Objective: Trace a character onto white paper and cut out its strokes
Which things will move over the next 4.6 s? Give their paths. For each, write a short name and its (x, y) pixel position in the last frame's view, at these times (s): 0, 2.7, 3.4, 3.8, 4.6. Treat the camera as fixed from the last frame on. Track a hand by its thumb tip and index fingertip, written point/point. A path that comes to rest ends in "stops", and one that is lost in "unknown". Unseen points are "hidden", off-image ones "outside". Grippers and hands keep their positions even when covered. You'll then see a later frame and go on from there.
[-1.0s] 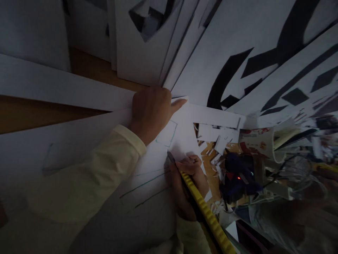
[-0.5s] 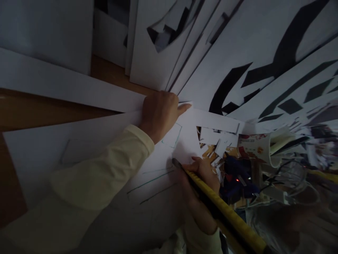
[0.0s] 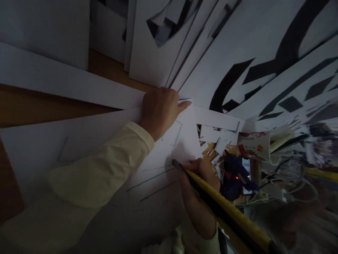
yellow and black utility knife: (222, 208) (184, 169) (170, 164) (176, 178) (182, 194)
white sheet with green traced outlines: (119, 181) (134, 176) (131, 173) (130, 172) (142, 185)
left hand: (192, 102)/(172, 105) (188, 103)/(165, 107) (181, 99)/(162, 101) (182, 99)/(162, 101) (187, 134)/(174, 114)
right hand: (180, 169)/(185, 173) (179, 159)/(176, 170) (167, 151)/(165, 158) (176, 159)/(176, 168) (180, 168)/(179, 177)

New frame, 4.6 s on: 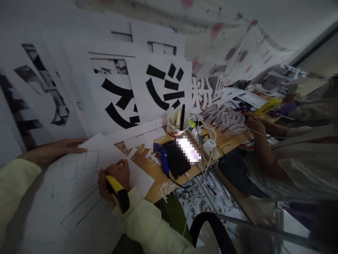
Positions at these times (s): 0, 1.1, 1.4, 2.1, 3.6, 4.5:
yellow and black utility knife: (116, 190) (116, 197) (113, 214) hidden (126, 176) (131, 177)
white sheet with green traced outlines: (77, 201) (71, 196) (67, 185) (91, 195) (82, 203) (100, 199)
left hand: (89, 151)/(91, 146) (91, 146)/(89, 147) (78, 136)/(79, 138) (43, 159)/(47, 165) (40, 183)/(46, 182) (51, 183)/(53, 183)
right hand: (99, 173)/(101, 179) (93, 184)/(96, 188) (87, 193)/(87, 200) unknown

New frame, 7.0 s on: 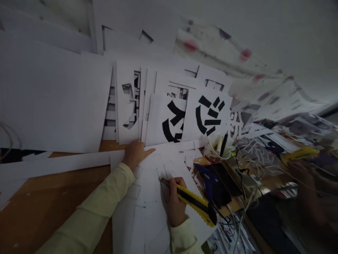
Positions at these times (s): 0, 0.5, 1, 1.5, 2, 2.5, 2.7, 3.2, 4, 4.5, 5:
yellow and black utility knife: (190, 199) (186, 195) (179, 196) (177, 196) (177, 196) (176, 197) (175, 197) (173, 195) stops
left hand: (155, 150)/(143, 150) (153, 148)/(142, 150) (150, 144)/(144, 149) (155, 146)/(145, 151) (154, 144)/(145, 151) (159, 149)/(145, 151) stops
right hand: (173, 178)/(170, 187) (166, 177)/(168, 176) (165, 175)/(166, 174) (162, 177)/(162, 177) (161, 177)/(162, 176) (161, 178)/(161, 177) (161, 178)/(160, 176) stops

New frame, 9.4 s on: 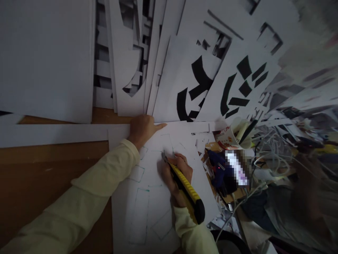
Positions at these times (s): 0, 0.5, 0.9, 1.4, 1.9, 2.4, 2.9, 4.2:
yellow and black utility knife: (184, 186) (188, 192) (186, 188) (186, 188) (180, 186) (181, 189) (199, 198) (186, 172)
white sheet with green traced outlines: (158, 185) (159, 185) (158, 185) (157, 186) (157, 187) (157, 186) (157, 181) (138, 192)
left hand: (166, 125)/(150, 125) (166, 124)/(150, 125) (166, 124)/(151, 126) (166, 125)/(150, 126) (166, 125)/(150, 129) (164, 124)/(150, 128) (166, 119)/(152, 126) (173, 135)/(157, 137)
right hand: (167, 164)/(166, 164) (167, 168)/(167, 169) (172, 163)/(172, 164) (169, 163)/(169, 163) (168, 164)/(166, 164) (172, 164)/(172, 164) (186, 173)/(184, 170) (158, 165)/(159, 165)

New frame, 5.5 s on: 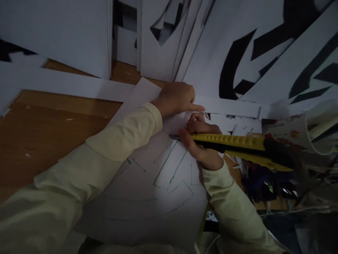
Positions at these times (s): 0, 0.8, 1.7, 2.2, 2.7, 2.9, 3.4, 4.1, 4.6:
yellow and black utility knife: (235, 145) (236, 135) (265, 156) (277, 204) outside hidden (195, 195) (192, 195) (189, 196)
white sheet with green traced outlines: (150, 164) (149, 165) (150, 165) (168, 161) (173, 171) (172, 173) (170, 179) stops
left hand: (204, 109)/(185, 108) (204, 109)/(187, 107) (206, 109)/(182, 111) (201, 77)/(173, 90) (185, 97)/(165, 104) (182, 100)/(165, 105) (182, 98)/(167, 101) stops
right hand: (180, 129)/(189, 144) (175, 129)/(186, 140) (235, 129)/(216, 135) unknown

